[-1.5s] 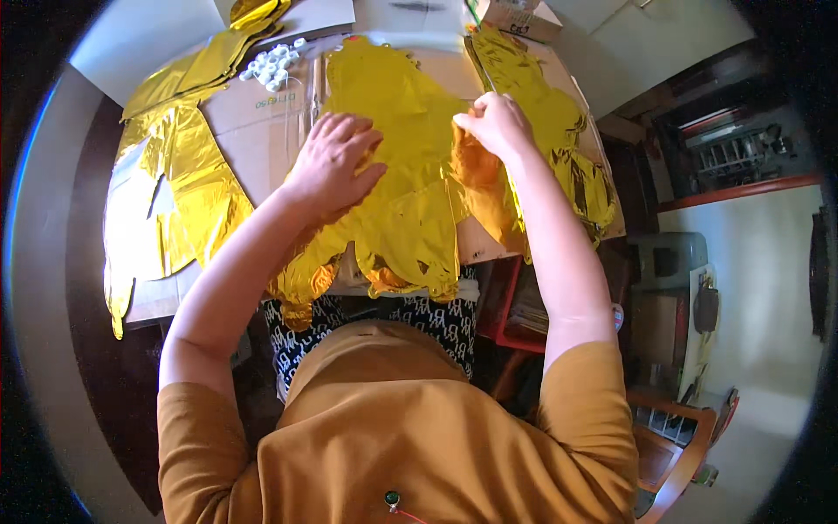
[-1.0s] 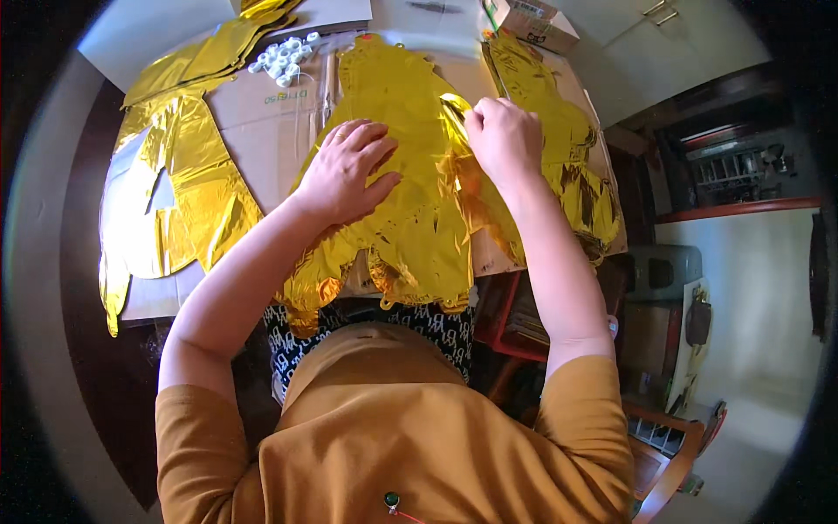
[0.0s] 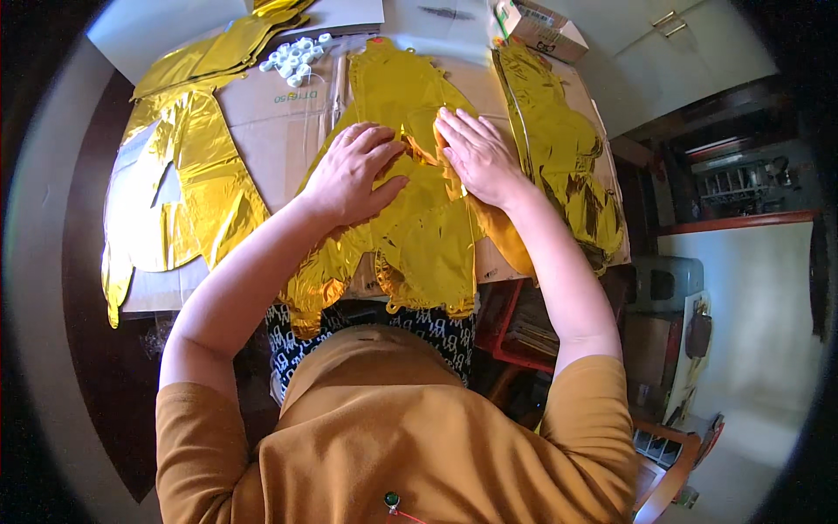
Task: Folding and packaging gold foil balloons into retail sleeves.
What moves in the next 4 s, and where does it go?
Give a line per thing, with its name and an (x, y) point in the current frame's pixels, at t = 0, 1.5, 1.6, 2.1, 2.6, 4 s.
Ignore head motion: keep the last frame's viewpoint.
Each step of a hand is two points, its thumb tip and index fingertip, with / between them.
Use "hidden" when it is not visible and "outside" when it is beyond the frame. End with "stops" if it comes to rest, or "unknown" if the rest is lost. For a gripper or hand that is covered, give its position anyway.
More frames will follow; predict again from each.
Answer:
gold foil letter balloon: (402, 181) (395, 199) (404, 200) (379, 200) (403, 195) (396, 202)
left hand: (398, 177)/(399, 142) (372, 211)/(381, 173) (431, 205)/(442, 165) (305, 192)/(297, 137) (367, 245)/(372, 191) (361, 229)/(352, 190)

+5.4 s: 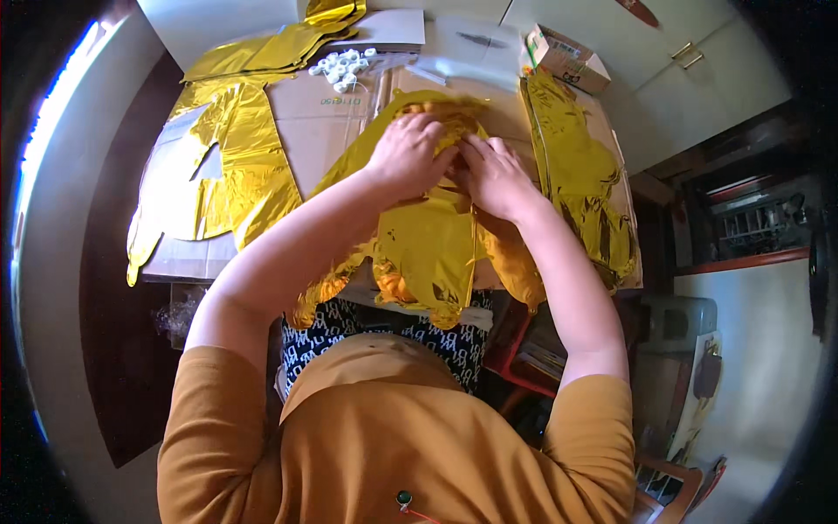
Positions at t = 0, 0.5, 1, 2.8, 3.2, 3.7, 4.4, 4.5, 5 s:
left hand: (449, 149)/(440, 123) (473, 181)/(467, 128) (455, 205)/(451, 144) (454, 222)/(453, 149) (451, 220)/(452, 149) (450, 223)/(449, 151) (453, 222)/(458, 152) stops
right hand: (466, 172)/(462, 143) (468, 175)/(466, 144) (471, 167)/(468, 137) (471, 217)/(488, 175) (471, 217)/(478, 175) (469, 219)/(480, 177) (476, 218)/(490, 176) (482, 217)/(496, 178) (474, 248)/(482, 216)

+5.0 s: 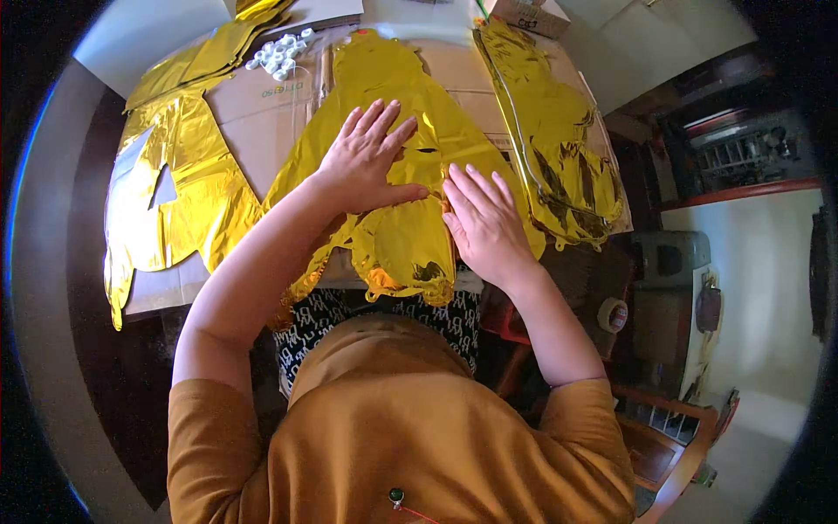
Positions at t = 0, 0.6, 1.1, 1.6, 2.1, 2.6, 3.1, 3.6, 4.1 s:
left hand: (420, 191)/(411, 116) (422, 191)/(410, 115) (422, 190)/(411, 113) (421, 191)/(409, 113) (422, 189)/(412, 113) (413, 185)/(411, 118) (378, 166)/(403, 121) (376, 166)/(403, 113) (415, 128)/(433, 108)
right hand: (446, 215)/(450, 180) (446, 220)/(447, 179) (445, 223)/(449, 178) (493, 274)/(503, 262) (519, 247)/(506, 250) (454, 255)/(463, 246) (437, 155)/(444, 119) (424, 164)/(428, 124) (418, 170)/(429, 124)

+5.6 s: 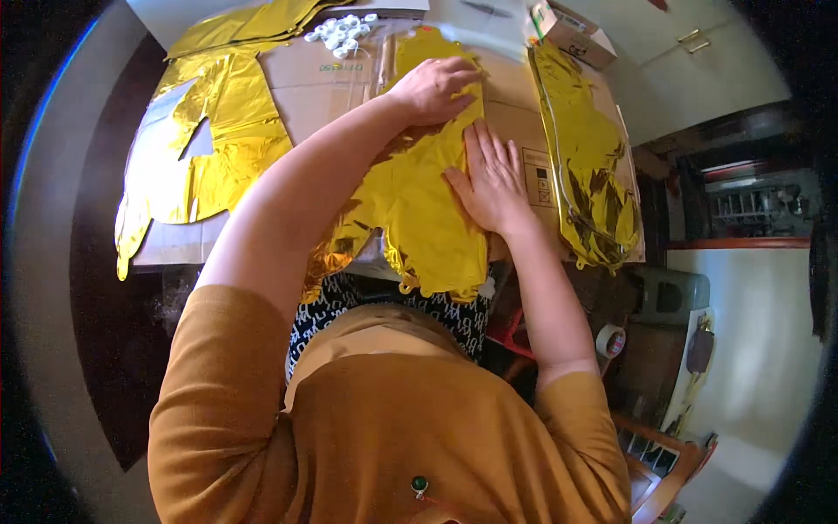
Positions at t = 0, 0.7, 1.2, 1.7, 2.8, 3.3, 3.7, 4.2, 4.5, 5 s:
gold foil letter balloon: (426, 164) (414, 184) (443, 175) (441, 169) (438, 172) (435, 173) (437, 176) (439, 168) (438, 161) (435, 159)
left hand: (473, 97)/(478, 80) (314, 279)/(322, 268) (424, 235)/(425, 217) (413, 188)/(424, 146) (403, 183)/(415, 135) (392, 181)/(407, 132) (395, 182)/(408, 133) (394, 182)/(409, 134) (397, 180)/(406, 129) (396, 134)/(395, 94)
right hand: (448, 170)/(473, 127) (453, 180)/(476, 133) (487, 177)/(471, 136) (471, 165)/(474, 134) (463, 211)/(468, 184) (472, 218)/(477, 186) (493, 221)/(499, 187) (397, 243)/(403, 191) (397, 248)/(398, 200) (396, 252)/(395, 202)

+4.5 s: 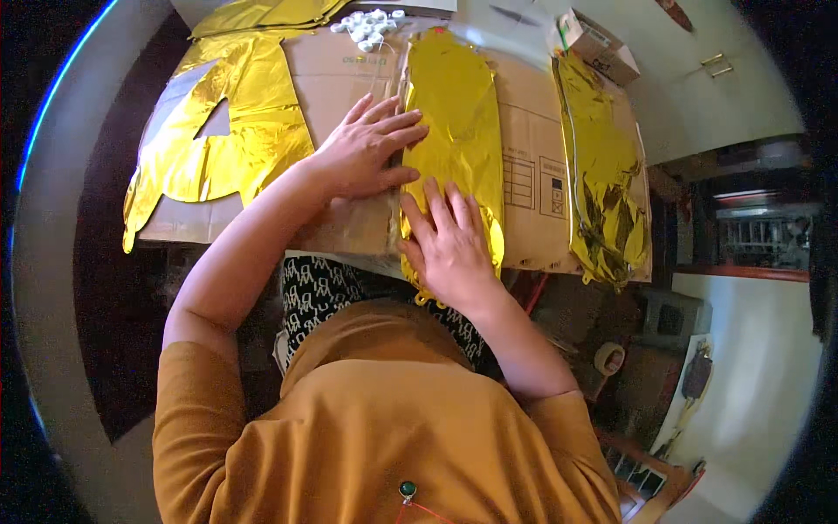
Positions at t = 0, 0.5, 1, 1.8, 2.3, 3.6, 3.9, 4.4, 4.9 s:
gold foil letter balloon: (453, 157) (450, 155) (454, 159) (466, 166) (467, 168) (465, 144) (473, 158) (463, 175) (468, 199)
FALL packaging card with white back: (426, 4) (426, 4) (426, 4) (426, 4) (426, 4) outside outside (550, 155) (473, 176)
left hand: (410, 173)/(423, 122) (413, 127)/(414, 87) (418, 169)/(429, 128) (453, 180)/(456, 129) (451, 189)/(453, 133) (452, 172)/(449, 130) (454, 170)/(450, 126) (424, 122)/(433, 101) (413, 201)/(428, 172)
right hand: (405, 242)/(410, 193) (404, 247)/(406, 196) (397, 281)/(404, 233) (479, 169)/(503, 132) (438, 207)/(465, 148) (450, 9)/(456, 16) outside (519, 178)/(516, 166) (514, 200)/(507, 186)

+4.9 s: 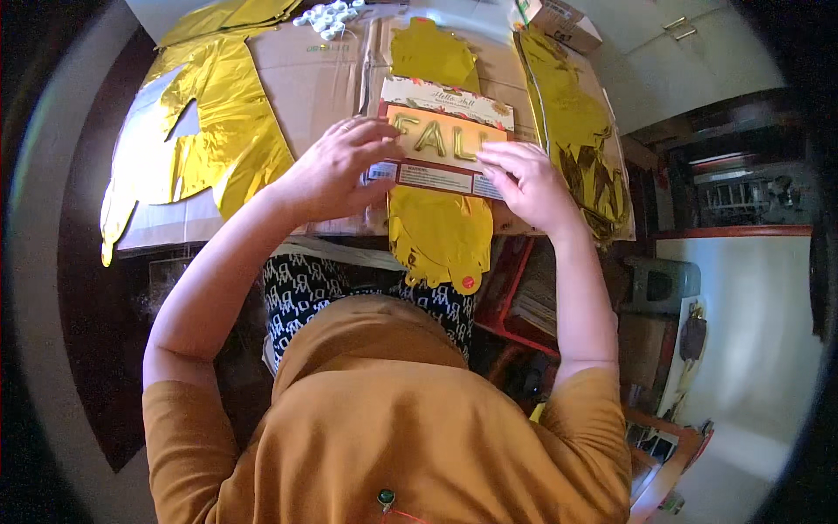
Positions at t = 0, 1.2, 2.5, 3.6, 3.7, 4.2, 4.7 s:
gold foil letter balloon: (439, 164) (439, 164) (442, 172) (446, 126) (447, 118) (441, 111) (440, 108)
FALL packaging card with white back: (443, 138) (445, 128) (443, 127) (440, 115) (441, 120) stops
left hand: (385, 177)/(397, 147) (384, 218)/(409, 172) (395, 199)/(409, 179) (406, 153)/(392, 139) (410, 151)/(395, 133) (439, 230)/(455, 171) (436, 233)/(446, 164)
right hand: (486, 167)/(478, 155) (505, 189)/(478, 167) (505, 186)/(479, 168) (490, 196)/(484, 169) (476, 190)/(485, 168) (471, 179)/(489, 168) (474, 167)/(495, 137)

